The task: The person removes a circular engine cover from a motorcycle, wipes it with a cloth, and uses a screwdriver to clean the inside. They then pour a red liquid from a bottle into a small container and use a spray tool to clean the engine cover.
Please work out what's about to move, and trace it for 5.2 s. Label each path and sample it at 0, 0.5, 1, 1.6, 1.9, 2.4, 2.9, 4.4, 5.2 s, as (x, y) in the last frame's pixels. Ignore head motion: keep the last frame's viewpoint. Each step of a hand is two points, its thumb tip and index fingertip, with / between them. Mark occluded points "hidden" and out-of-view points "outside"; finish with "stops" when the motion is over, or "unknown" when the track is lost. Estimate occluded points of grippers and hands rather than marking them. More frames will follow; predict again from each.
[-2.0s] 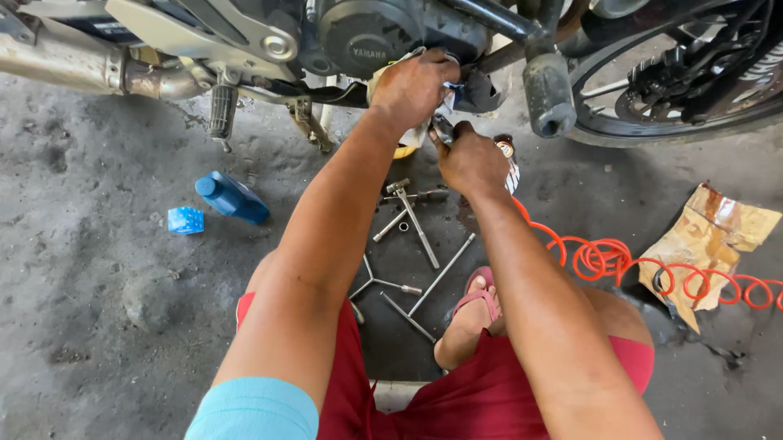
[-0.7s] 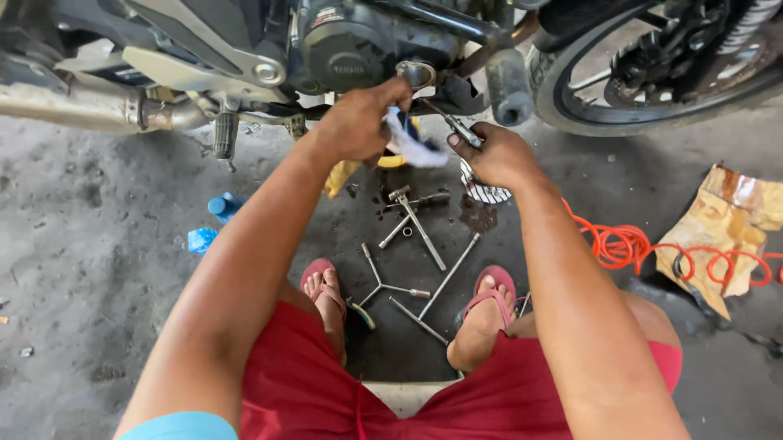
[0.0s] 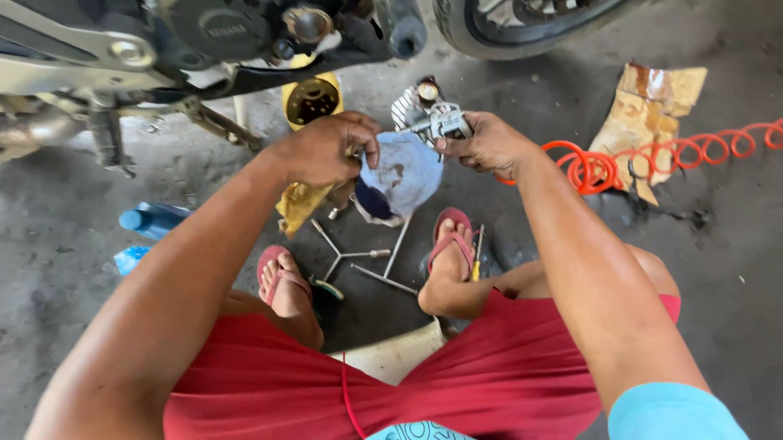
metal air blow gun with orange coiled hose: (445, 122) (505, 127) (482, 105) (373, 85) (348, 75) (353, 61) (350, 70) (340, 77) (333, 87)
light blue cloth: (399, 176) (457, 216) (441, 233) stops
stained yellow rag: (300, 204) (406, 241) (389, 219) (290, 99) (314, 85) (323, 61) (325, 56) (309, 60) (277, 34)
left hand: (353, 167)/(369, 163) (451, 197)/(453, 190) (402, 183)/(405, 174) (291, 105)/(300, 98) (297, 54)/(309, 56) (304, 43)/(316, 31) (315, 38)/(321, 26) (304, 63)/(311, 48) (301, 84)/(308, 71)
right hand: (434, 147)/(447, 140) (483, 147)/(502, 153) (467, 117)/(483, 98) (366, 91)/(377, 82) (332, 78)/(364, 87) (339, 60)/(377, 80) (332, 72)/(368, 92) (326, 79)/(358, 89) (314, 91)/(340, 102)

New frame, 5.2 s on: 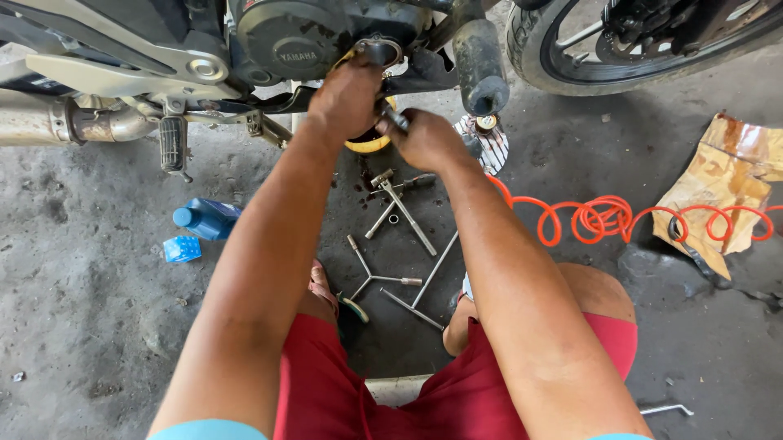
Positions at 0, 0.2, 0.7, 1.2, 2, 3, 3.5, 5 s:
metal air blow gun with orange coiled hose: (395, 119) (388, 131) (400, 109) (402, 107) (400, 95) (388, 112) (384, 118) (490, 147)
stained yellow rag: (349, 59) (327, 156) (349, 71) (346, 144) (366, 103) (377, 92) (309, 82) (386, 103)
left hand: (364, 109)/(373, 97) (310, 128)/(324, 131) (369, 99)/(386, 81) (350, 138)/(349, 116) (347, 92)/(356, 60) (357, 100)/(368, 77) (360, 107)/(366, 85) (361, 101)/(367, 96)
right hand: (376, 122)/(399, 132) (375, 138)/(401, 147) (407, 129)/(417, 123) (384, 109)/(410, 127) (382, 99)/(399, 107) (378, 119)/(403, 127) (377, 126)/(401, 133) (480, 153)/(503, 158)

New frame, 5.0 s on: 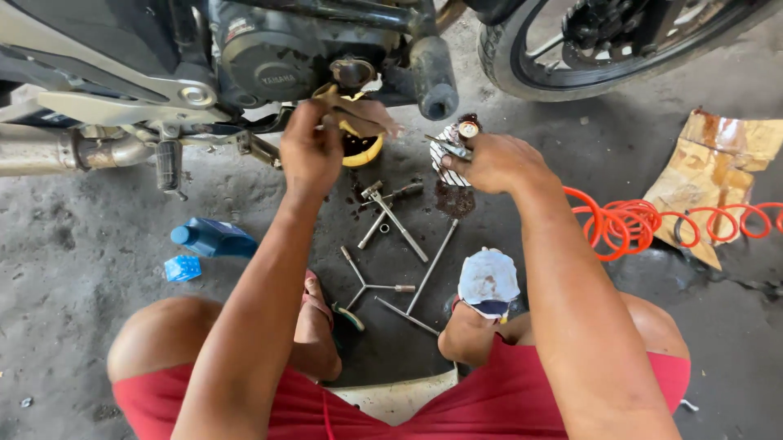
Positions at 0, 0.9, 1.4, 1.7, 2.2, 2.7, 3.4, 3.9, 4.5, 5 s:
metal air blow gun with orange coiled hose: (455, 150) (511, 184) (454, 166) (462, 174) (485, 181) (474, 190) (404, 157) (399, 147) (443, 149) (448, 159)
light blue cloth: (488, 281) (500, 262) (337, 93) (364, 83) (351, 56) (356, 78) (362, 131) (359, 117) (360, 83) (347, 82)
stained yellow rag: (355, 115) (371, 161) (378, 182) (329, 166) (396, 111) (297, 155) (387, 199) (390, 189) (308, 163) (398, 150)
left hand: (332, 115)/(336, 110) (493, 268)/(487, 260) (368, 113)/(356, 102) (376, 112)/(353, 83) (325, 61)/(354, 59) (359, 106)/(349, 91) (363, 147)/(366, 148) (361, 134)/(363, 133) (366, 113)/(355, 80) (381, 95)/(370, 72)
right hand: (445, 156)/(470, 160) (491, 188)/(499, 162) (443, 177)/(462, 164) (450, 186)/(473, 174) (475, 196)/(491, 185) (461, 204)/(485, 187) (423, 167)/(423, 136) (416, 158)/(417, 132) (443, 166)/(463, 142) (459, 177)/(464, 148)

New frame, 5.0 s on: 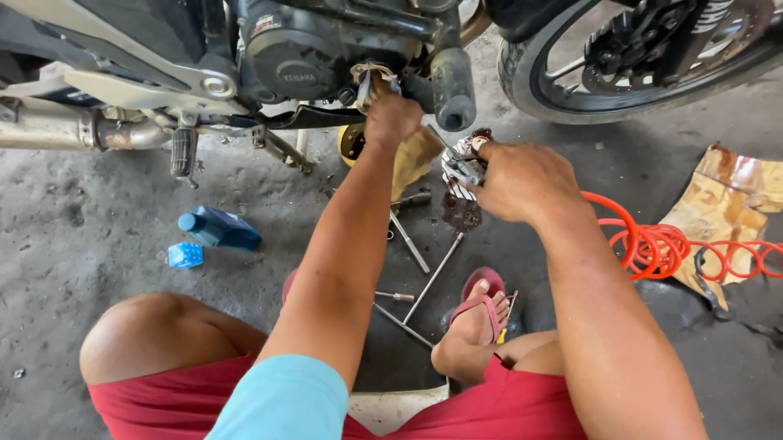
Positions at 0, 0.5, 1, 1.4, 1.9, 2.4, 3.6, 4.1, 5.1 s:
metal air blow gun with orange coiled hose: (464, 170) (454, 166) (483, 164) (464, 216) (442, 301) (446, 301) (460, 302) stops
light blue cloth: (371, 88) (382, 139) (370, 103) (332, 158) (263, 165) (282, 184) (176, 136) outside (698, 121)
stained yellow rag: (414, 159) (383, 197) (381, 162) (264, 237) (233, 238) (247, 247) (385, 233) (154, 117) (189, 150)
left hand: (401, 104)/(393, 82) (376, 134)/(366, 114) (388, 128)/(382, 92) (308, 173)/(344, 156) (239, 179)/(256, 151) (266, 188)/(273, 181) (159, 103)/(174, 119) outside (658, 338)/(691, 178)
right hand: (473, 189)/(480, 161) (459, 178)/(469, 153) (481, 175)/(499, 153) (469, 236)/(473, 206) (448, 306)/(445, 289) (434, 301)/(441, 283) (397, 219)/(387, 215) (172, 160)/(147, 122) outside/(736, 65)

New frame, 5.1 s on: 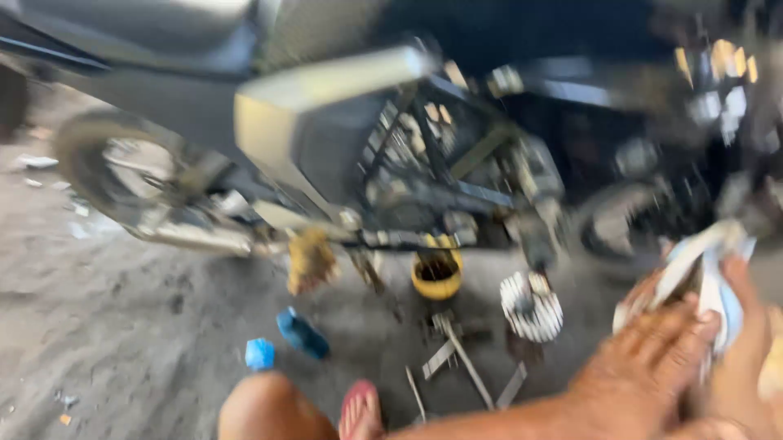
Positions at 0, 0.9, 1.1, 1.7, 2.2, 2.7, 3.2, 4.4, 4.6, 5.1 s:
metal air blow gun with orange coiled hose: outside outside outside outside outside outside (464, 373) (412, 344) stops
light blue cloth: (707, 279) (726, 372) (709, 377) (707, 355) (610, 412) outside hidden (415, 379) (418, 381) (419, 386)
round metal engine cover: (524, 306) (533, 305) (532, 307) (536, 306) (478, 323) (398, 311) (378, 313) (349, 333) stops
left hand: (713, 424)/(712, 315) (516, 324)/(518, 300) (519, 323)/(526, 298) (508, 290)/(539, 312) (441, 281)/(488, 311) (389, 295)/(412, 283) (374, 288)/(399, 288) (359, 327)/(355, 338) (360, 327)/(356, 338) (365, 320)/(367, 332)
right hand: (781, 255)/(726, 247) (739, 387)/(726, 351) (720, 383)/(706, 351) (682, 337)/(695, 333) (552, 349)/(536, 326) outside/(503, 439) (462, 388)/(453, 361) (403, 342)/(405, 351) (405, 344)/(411, 353) (403, 351)/(410, 356)

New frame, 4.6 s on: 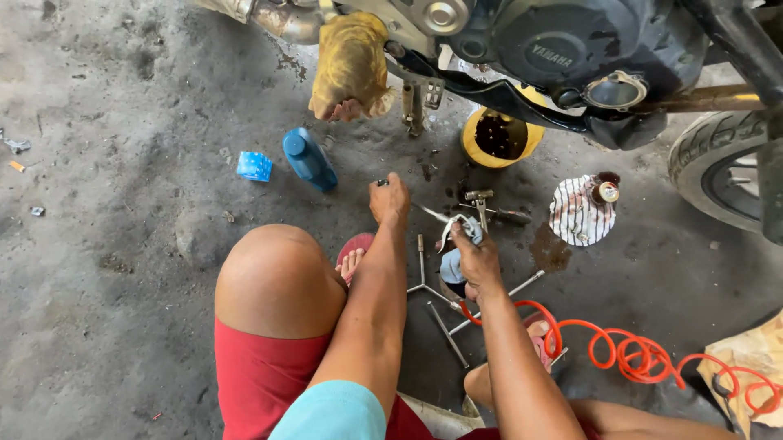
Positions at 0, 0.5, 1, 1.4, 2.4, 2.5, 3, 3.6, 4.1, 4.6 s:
metal air blow gun with orange coiled hose: (462, 229) (462, 232) (485, 229) (485, 234) (475, 236) (473, 236) (462, 243) (464, 242) (464, 244) (484, 237)
light blue cloth: (453, 266) (452, 272) (470, 273) (469, 276) (467, 276) (466, 277) (455, 282) (461, 279) (461, 277) (473, 279)
round metal engine cover: (383, 182) (383, 186) (404, 187) (407, 186) (406, 190) (406, 190) (407, 210) (411, 189) (410, 190) (395, 202)
left hand: (392, 176)/(381, 184) (405, 173)/(398, 184) (401, 164)/(421, 169) (403, 165)/(426, 166) (403, 166)/(425, 177) (403, 168)/(423, 179) (414, 183)/(415, 195) (427, 189)/(413, 189) (422, 190)/(411, 190) (392, 172)/(392, 180)
right hand: (451, 223)/(452, 232) (446, 230)/(450, 236) (477, 224)/(479, 213) (469, 229)/(472, 215) (451, 235)/(456, 220) (450, 237)/(455, 222) (442, 245)/(445, 231) (460, 239)/(460, 244) (452, 238)/(451, 244) (467, 232)/(469, 221)

